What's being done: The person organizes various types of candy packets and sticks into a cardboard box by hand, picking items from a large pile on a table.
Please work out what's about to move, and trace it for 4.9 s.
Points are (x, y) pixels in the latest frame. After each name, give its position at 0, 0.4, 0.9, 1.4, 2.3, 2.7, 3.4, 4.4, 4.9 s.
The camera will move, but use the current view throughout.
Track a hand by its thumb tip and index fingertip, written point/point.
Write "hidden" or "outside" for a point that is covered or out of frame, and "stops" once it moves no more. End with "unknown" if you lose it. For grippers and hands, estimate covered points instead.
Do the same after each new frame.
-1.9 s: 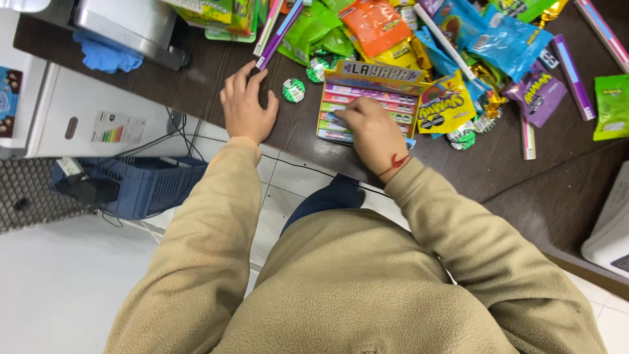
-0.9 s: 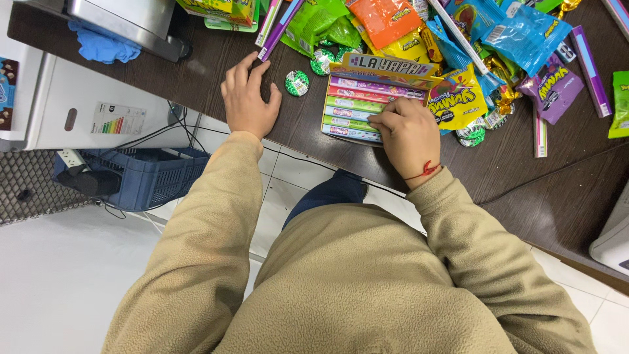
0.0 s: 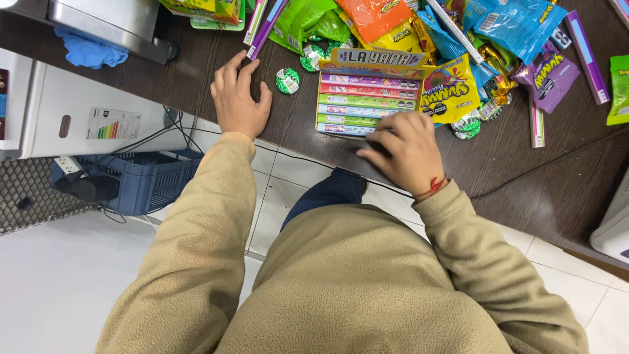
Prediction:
purple candy stick: (587, 57) (587, 57) (583, 44) (589, 56) (358, 123) stops
red candy stick: (622, 10) (622, 10) (622, 10) (622, 10) (622, 10) (622, 10) (622, 10) (488, 102) (348, 136)
right hand: (359, 148)/(370, 134) (370, 139)/(374, 136) (587, 79)/(608, 58) (604, 84)/(596, 65) (372, 129)/(373, 120) (371, 130)/(372, 126) (574, 39)/(582, 24) (464, 119)/(461, 93) (361, 132)/(356, 118)

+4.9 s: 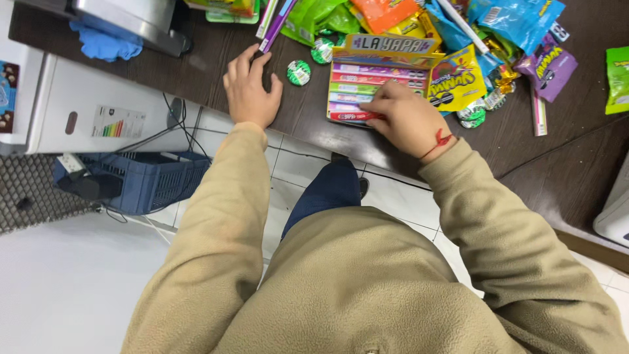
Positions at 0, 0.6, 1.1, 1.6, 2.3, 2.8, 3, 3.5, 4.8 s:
right hand: (368, 121)/(363, 107) (368, 123)/(367, 113) (396, 143)/(402, 119) (383, 131)/(392, 123) (371, 113)/(373, 111) (379, 123)/(374, 114) (381, 124)/(373, 111) (380, 124)/(370, 104) (381, 124)/(369, 102)

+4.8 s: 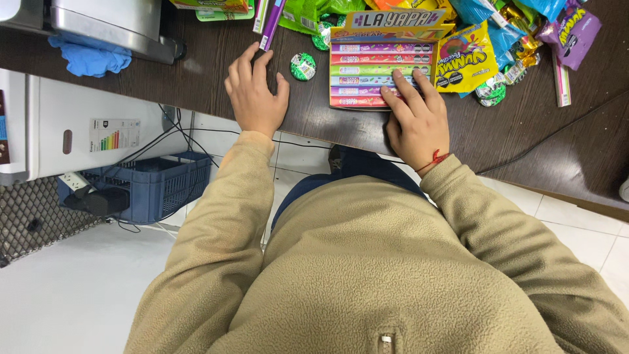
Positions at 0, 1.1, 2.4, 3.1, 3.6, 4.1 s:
green candy stick: (260, 15) (260, 15) (260, 15) (260, 15) (263, 8) outside
right hand: (397, 111)/(383, 90) (396, 113)/(390, 83) (398, 118)/(397, 94) (338, 25)/outside outside outside

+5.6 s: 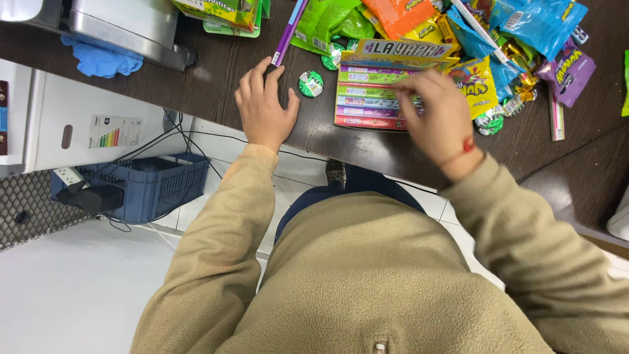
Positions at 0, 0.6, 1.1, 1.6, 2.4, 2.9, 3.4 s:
light blue candy stick: outside outside outside outside outside (409, 109) (377, 82)
right hand: (393, 99)/(391, 93) (404, 87)/(403, 78) (550, 132)/(566, 122) outside outside (448, 123)/(438, 99) (399, 88)/(404, 83)

